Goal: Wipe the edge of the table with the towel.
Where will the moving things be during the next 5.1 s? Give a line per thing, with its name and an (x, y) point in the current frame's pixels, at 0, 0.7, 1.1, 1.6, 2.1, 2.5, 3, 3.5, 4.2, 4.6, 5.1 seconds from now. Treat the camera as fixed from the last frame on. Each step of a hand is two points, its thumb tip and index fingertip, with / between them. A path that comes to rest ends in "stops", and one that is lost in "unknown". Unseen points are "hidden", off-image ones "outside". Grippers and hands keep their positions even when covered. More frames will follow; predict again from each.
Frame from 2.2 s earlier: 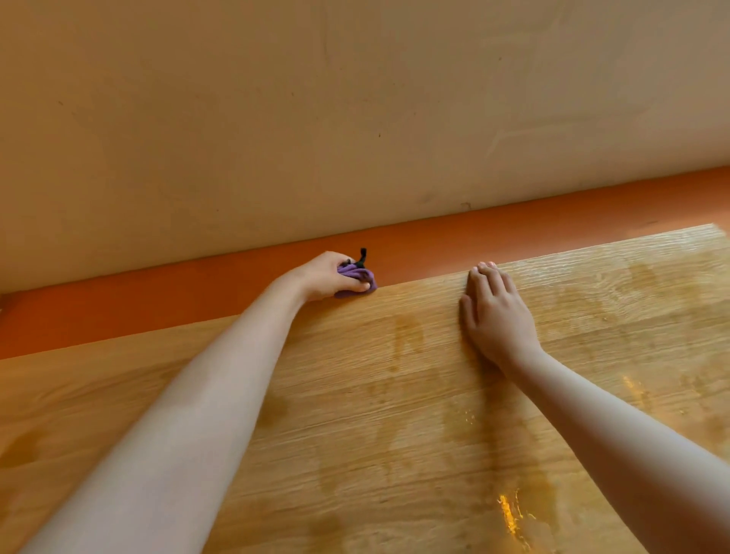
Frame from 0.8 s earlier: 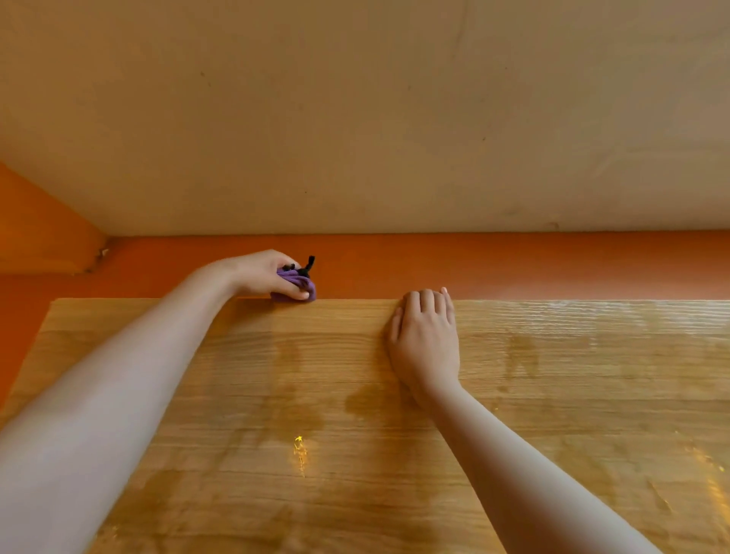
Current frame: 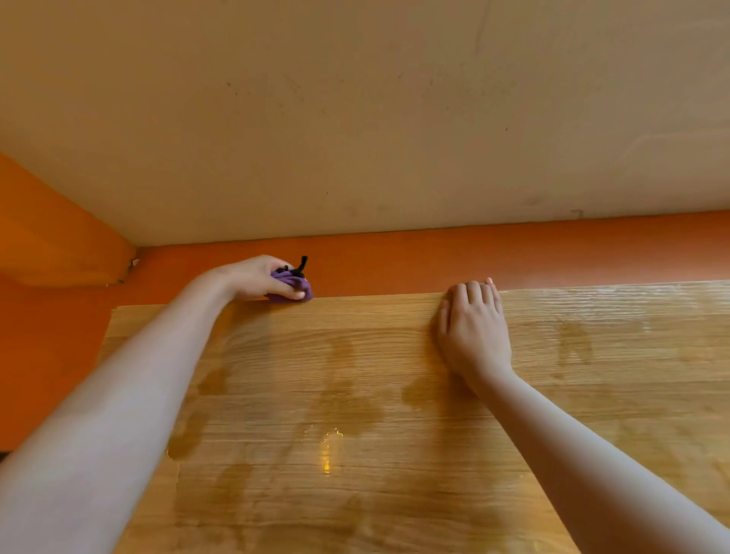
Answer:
purple and black towel: (293, 282) (250, 284) (270, 282) (209, 284) (156, 289) (163, 290) (73, 306) (110, 306) (164, 298) (108, 328) (122, 343)
left hand: (305, 298)/(308, 294) (263, 300)/(266, 293) (278, 298)/(283, 293) (221, 300)/(227, 294) (171, 306)/(177, 295) (176, 302)/(184, 294) (91, 298)/(88, 296) (129, 308)/(101, 308) (174, 304)/(164, 298) (127, 327)/(112, 321) (136, 344)/(123, 337)
right hand: (451, 302)/(456, 304) (450, 301)/(456, 304) (322, 298)/(326, 288) (281, 302)/(297, 311) (281, 302)/(298, 314) (279, 302)/(298, 313) (274, 303)/(290, 298) (255, 305)/(273, 311) stops

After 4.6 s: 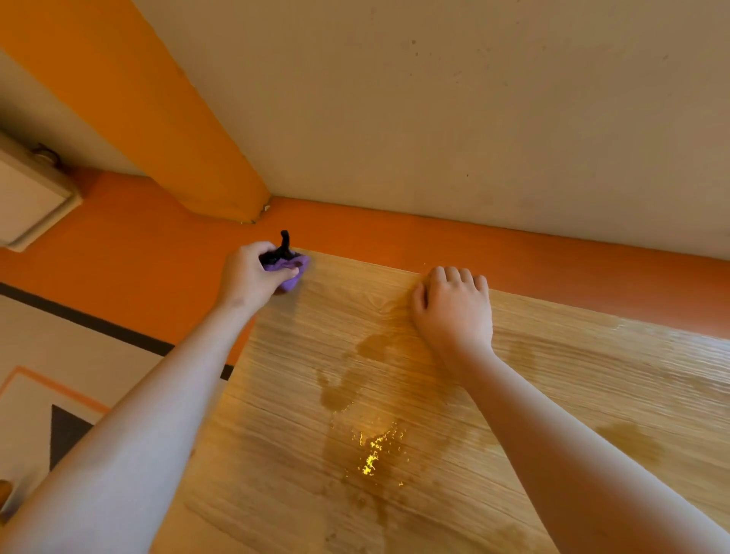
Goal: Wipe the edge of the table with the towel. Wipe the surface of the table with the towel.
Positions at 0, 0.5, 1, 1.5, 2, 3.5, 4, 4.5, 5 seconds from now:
purple and black towel: (286, 266) (297, 284) (298, 266) (293, 273) (232, 343) (388, 272) (370, 322) (289, 312) (216, 417)
left hand: (301, 270)/(290, 260) (308, 288)/(298, 278) (311, 248)/(287, 272) (299, 261)/(289, 271) (234, 329)/(226, 351) (398, 268)/(383, 273) (342, 308)/(362, 329) (208, 522)/(159, 526) (204, 539)/(174, 548)
right hand: (423, 284)/(436, 294) (424, 285)/(436, 293) (426, 285)/(438, 293) (426, 284)/(438, 292) (424, 284)/(439, 289) (429, 280)/(435, 281) (356, 353)/(367, 313) (285, 311)/(295, 301) (218, 420)/(211, 407)

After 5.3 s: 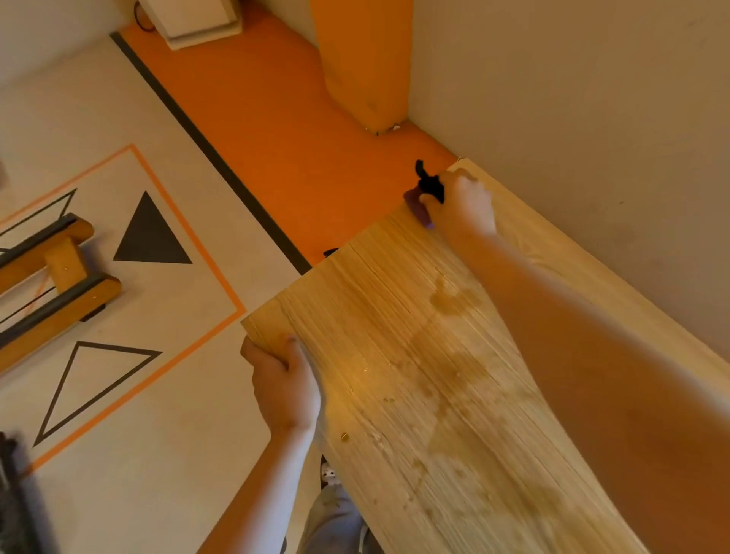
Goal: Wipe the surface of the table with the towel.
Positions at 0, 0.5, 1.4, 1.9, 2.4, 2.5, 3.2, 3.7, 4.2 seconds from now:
purple and black towel: (424, 195) (307, 285) (254, 338) (284, 342) (296, 371) (341, 324) (329, 365) (338, 367) (328, 367)
left hand: (285, 337)/(258, 330) (302, 397)/(313, 388) (297, 395)/(315, 385) (303, 394)/(321, 390) (243, 373)/(259, 362) (238, 334)/(240, 326) (295, 284)/(296, 275) (310, 371)/(313, 360) (278, 312)/(273, 291)
right hand: (432, 192)/(434, 188) (307, 281)/(309, 269) (249, 331)/(248, 320) (282, 338)/(279, 326) (292, 368)/(291, 360) (337, 321)/(340, 315) (325, 360)/(332, 354) (316, 374)/(333, 350) (319, 362)/(329, 348)

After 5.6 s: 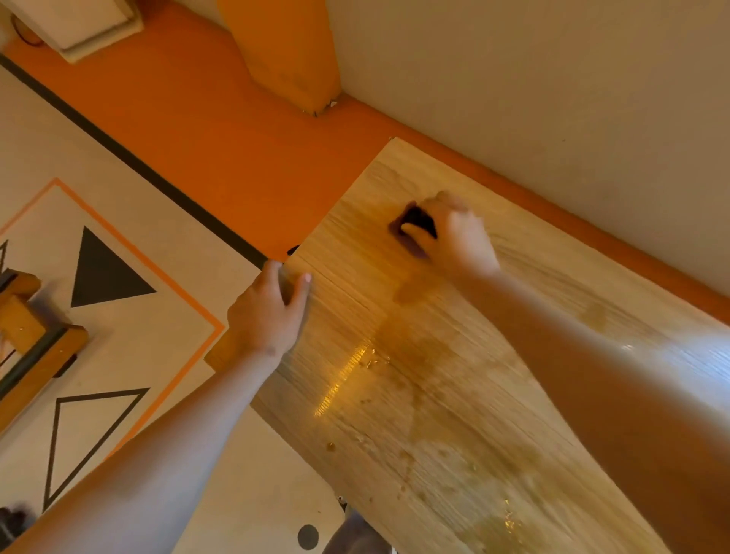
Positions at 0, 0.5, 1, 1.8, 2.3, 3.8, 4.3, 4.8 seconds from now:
purple and black towel: (413, 225) (397, 214) (462, 205) (474, 202) (429, 233) (484, 322) (499, 361) (478, 402)
left hand: (305, 272)/(283, 265) (311, 272)/(285, 271) (323, 282)/(310, 243) (327, 286)/(328, 253) (326, 287)/(328, 255) (326, 286)/(329, 254) (325, 286)/(328, 256) (330, 296)/(328, 255)
right hand: (407, 224)/(412, 211) (402, 204)/(411, 189) (468, 202)/(482, 195) (484, 197)/(492, 195) (434, 231)/(448, 227) (480, 323)/(496, 327) (493, 358)/(508, 368) (471, 397)/(485, 408)

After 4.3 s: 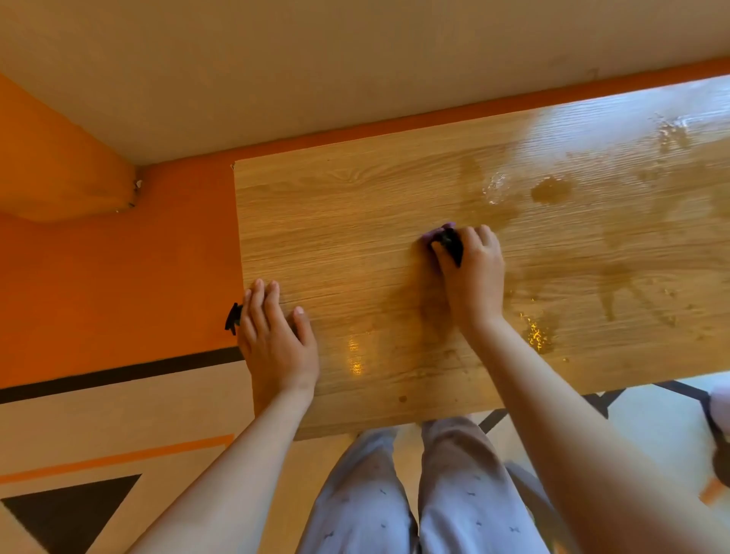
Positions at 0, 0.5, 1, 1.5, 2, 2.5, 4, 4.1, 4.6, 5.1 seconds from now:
purple and black towel: (444, 242) (456, 277) (455, 316) (433, 361) (380, 413) (407, 402) (476, 328) (479, 336) (448, 157) (443, 119)
left hand: (293, 307)/(272, 286) (303, 311)/(272, 286) (302, 310)/(272, 286) (302, 310)/(273, 286) (303, 310)/(272, 286) (303, 310)/(273, 285) (398, 330)/(354, 306) stops
right hand: (439, 244)/(452, 241) (450, 278)/(463, 277) (451, 318)/(464, 312) (429, 360)/(443, 355) (379, 414)/(395, 410) (404, 403)/(420, 399) (478, 332)/(471, 309) (482, 342)/(470, 320) (448, 155)/(448, 140) (441, 110)/(442, 99)

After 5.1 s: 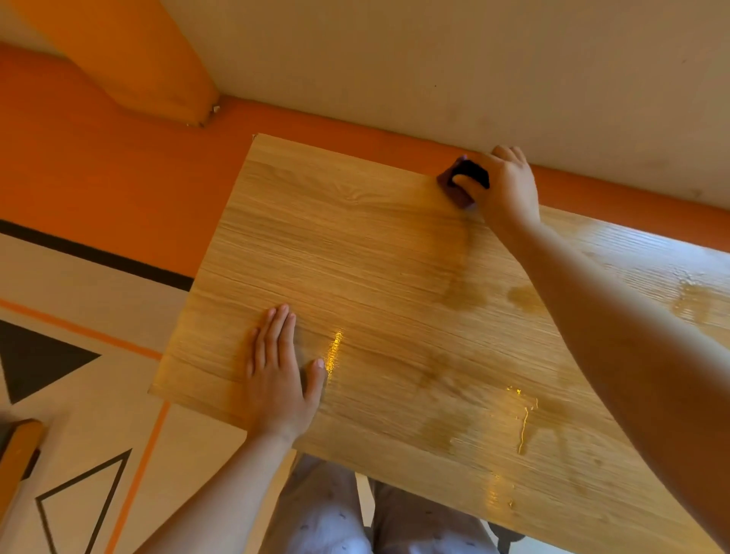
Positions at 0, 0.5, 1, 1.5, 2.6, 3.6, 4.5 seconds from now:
purple and black towel: (463, 180) (544, 204) (564, 250) (422, 263) (570, 343) (444, 358) (425, 426)
right hand: (462, 172)/(473, 161) (547, 195)/(559, 198) (569, 245)/(581, 254) (423, 260)/(437, 261) (575, 342)/(595, 350) (439, 358)/(457, 365) (422, 428)/(440, 439)

